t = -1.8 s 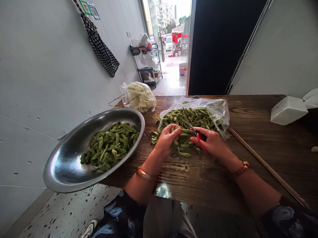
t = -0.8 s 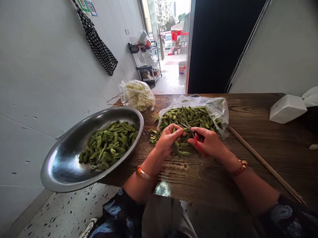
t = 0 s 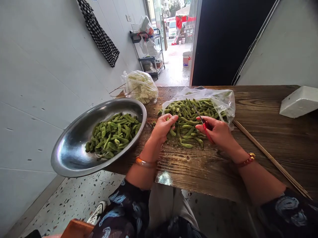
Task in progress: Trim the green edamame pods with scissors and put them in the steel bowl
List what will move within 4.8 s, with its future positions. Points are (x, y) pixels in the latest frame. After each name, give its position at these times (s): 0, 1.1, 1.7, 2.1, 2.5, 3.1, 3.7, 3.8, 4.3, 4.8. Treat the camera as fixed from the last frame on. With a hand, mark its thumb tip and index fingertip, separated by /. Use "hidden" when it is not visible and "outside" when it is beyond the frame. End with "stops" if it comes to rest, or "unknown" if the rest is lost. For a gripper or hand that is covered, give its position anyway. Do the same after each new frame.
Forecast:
red-handled scissors: (204, 124) (202, 125) (197, 128) (196, 130) (195, 130) (200, 124) (199, 126) (200, 126) (198, 127) (202, 123)
green edamame pod: hidden (182, 131) (189, 127) (190, 128) (190, 128) (185, 122) (189, 121) (190, 121) (187, 119) (180, 121)
left hand: (179, 117)/(173, 122) (187, 123)/(187, 123) (191, 125)/(190, 125) (194, 129)/(194, 128) (193, 128)/(190, 130) (183, 118)/(179, 121) (188, 121)/(183, 123) (189, 121)/(184, 124) (185, 119)/(182, 120) (182, 115)/(177, 121)
right hand: (196, 126)/(197, 119) (195, 127)/(196, 119) (191, 134)/(192, 124) (190, 137)/(190, 124) (191, 135)/(190, 125) (194, 129)/(194, 120) (192, 131)/(194, 121) (193, 130)/(194, 121) (192, 130)/(191, 124) (197, 125)/(196, 121)

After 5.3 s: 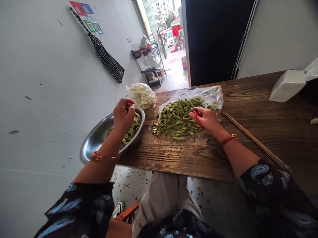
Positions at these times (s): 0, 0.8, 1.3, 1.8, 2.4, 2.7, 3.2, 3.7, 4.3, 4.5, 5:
red-handled scissors: (196, 114) (196, 111) (197, 112) (195, 114) (195, 115) (194, 114) (193, 115) (193, 115) (187, 125) stops
left hand: (132, 108)/(134, 104) (186, 127)/(188, 125) (178, 121)/(182, 120) (167, 116)/(167, 114) (170, 121)/(174, 118) (179, 128)/(179, 129) (177, 132)/(180, 134) (173, 121)/(174, 122) (172, 119)/(172, 121) (169, 117)/(175, 122) (169, 120)/(170, 122)
right hand: (189, 115)/(191, 111) (190, 113)/(191, 110) (189, 113)/(191, 110) (188, 115)/(190, 111) (188, 117)/(191, 112) (187, 116)/(190, 112) (187, 117)/(189, 112) (186, 118)/(189, 113) (181, 130)/(182, 124) (181, 130)/(181, 123) (181, 129)/(182, 121)

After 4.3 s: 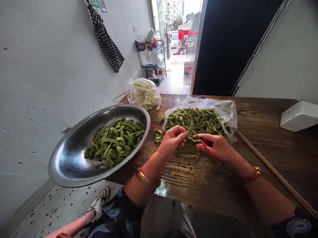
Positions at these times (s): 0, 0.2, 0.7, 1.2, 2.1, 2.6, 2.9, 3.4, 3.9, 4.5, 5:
red-handled scissors: (202, 141) (202, 141) (201, 140) (199, 141) (204, 137) (198, 140) (198, 140) (203, 137) (205, 135) (204, 136) (200, 139)
green edamame pod: (190, 130) (189, 131) (188, 132) (192, 137) (190, 137) (189, 136) (192, 137) (190, 138) hidden hidden hidden
green edamame pod: hidden hidden hidden hidden hidden hidden hidden hidden hidden (187, 131) (192, 136)
left hand: (189, 133)/(186, 134) (187, 130)/(190, 136) (188, 134)/(185, 136) (195, 137)/(192, 138) (189, 133)/(188, 133) (191, 135)/(188, 133) (194, 137)/(191, 136) (184, 130)/(183, 128) (187, 139)/(188, 137) (192, 136)/(189, 132) (195, 139)/(194, 139)
right hand: (196, 146)/(195, 138) (196, 146)/(194, 137) (196, 145)/(195, 135) (194, 147)/(193, 136) (196, 140)/(196, 132) (193, 146)/(193, 134) (192, 147)/(192, 135) (197, 140)/(197, 132) (199, 138)/(199, 130) (197, 140)/(198, 131) (194, 146)/(194, 135)

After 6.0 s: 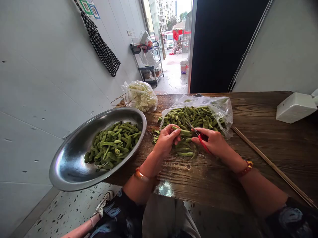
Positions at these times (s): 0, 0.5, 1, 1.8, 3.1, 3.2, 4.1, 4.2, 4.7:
left hand: (182, 130)/(180, 131) (182, 130)/(179, 130) (184, 131)/(180, 131) (177, 130)/(175, 130) (187, 136)/(188, 137) (189, 137)/(190, 138) (182, 131)/(182, 132) (182, 131)/(181, 131) (185, 133)/(184, 133)
right hand: (192, 140)/(191, 131) (190, 142)/(190, 132) (190, 141)/(191, 132) (195, 135)/(196, 127) (190, 145)/(189, 134) (189, 146)/(189, 134) (191, 141)/(191, 132) (191, 142)/(190, 132) (190, 143)/(190, 133)

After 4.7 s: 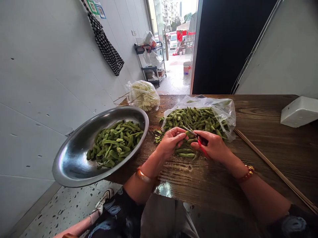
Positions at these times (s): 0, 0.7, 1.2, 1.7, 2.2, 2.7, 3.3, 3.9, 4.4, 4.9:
red-handled scissors: (198, 138) (199, 139) (204, 134) (201, 135) (204, 134) (197, 138) (199, 137) (197, 138) (197, 139) (208, 130)
green edamame pod: hidden hidden hidden hidden (184, 131) (190, 135) (182, 131) (184, 132) (184, 133) hidden
left hand: (188, 134)/(187, 134) (183, 130)/(181, 131) (185, 135)/(183, 135) (180, 136)/(181, 136) (187, 134)/(184, 132) (193, 138)/(190, 138) (187, 133)/(185, 132) (186, 132)/(181, 132) (185, 130)/(182, 131) (184, 136)/(180, 135)
right hand: (192, 144)/(192, 134) (193, 143)/(193, 134) (197, 137)/(198, 128) (195, 140)/(195, 131) (197, 137)/(198, 130) (192, 145)/(191, 134) (193, 142)/(192, 135) (191, 145)/(192, 134) (191, 145)/(190, 136) (201, 133)/(201, 126)

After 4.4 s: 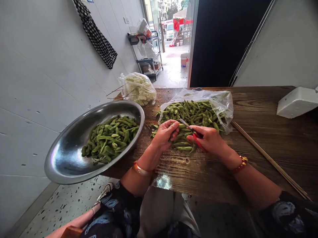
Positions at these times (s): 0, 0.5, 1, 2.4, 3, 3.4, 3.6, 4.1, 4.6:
red-handled scissors: (193, 133) (205, 124) (202, 126) (193, 134) (193, 131) (195, 131) (196, 132) (202, 126) (200, 128)
green edamame pod: hidden hidden hidden (184, 133) (180, 128) (184, 127) (183, 126) hidden hidden
left hand: (181, 124)/(178, 125) (181, 130)/(177, 129) (181, 139)/(181, 138) (186, 130)/(183, 130) (181, 125)/(177, 126) (184, 127)/(179, 129) (181, 125)/(178, 126) (185, 132)/(181, 132) (182, 136)/(183, 139)
right hand: (188, 138)/(187, 129) (198, 127)/(198, 119) (195, 128)/(196, 120) (188, 139)/(188, 133) (187, 139)/(188, 129) (189, 137)/(189, 128) (189, 135)/(190, 127) (194, 129)/(195, 121) (193, 130)/(194, 122)

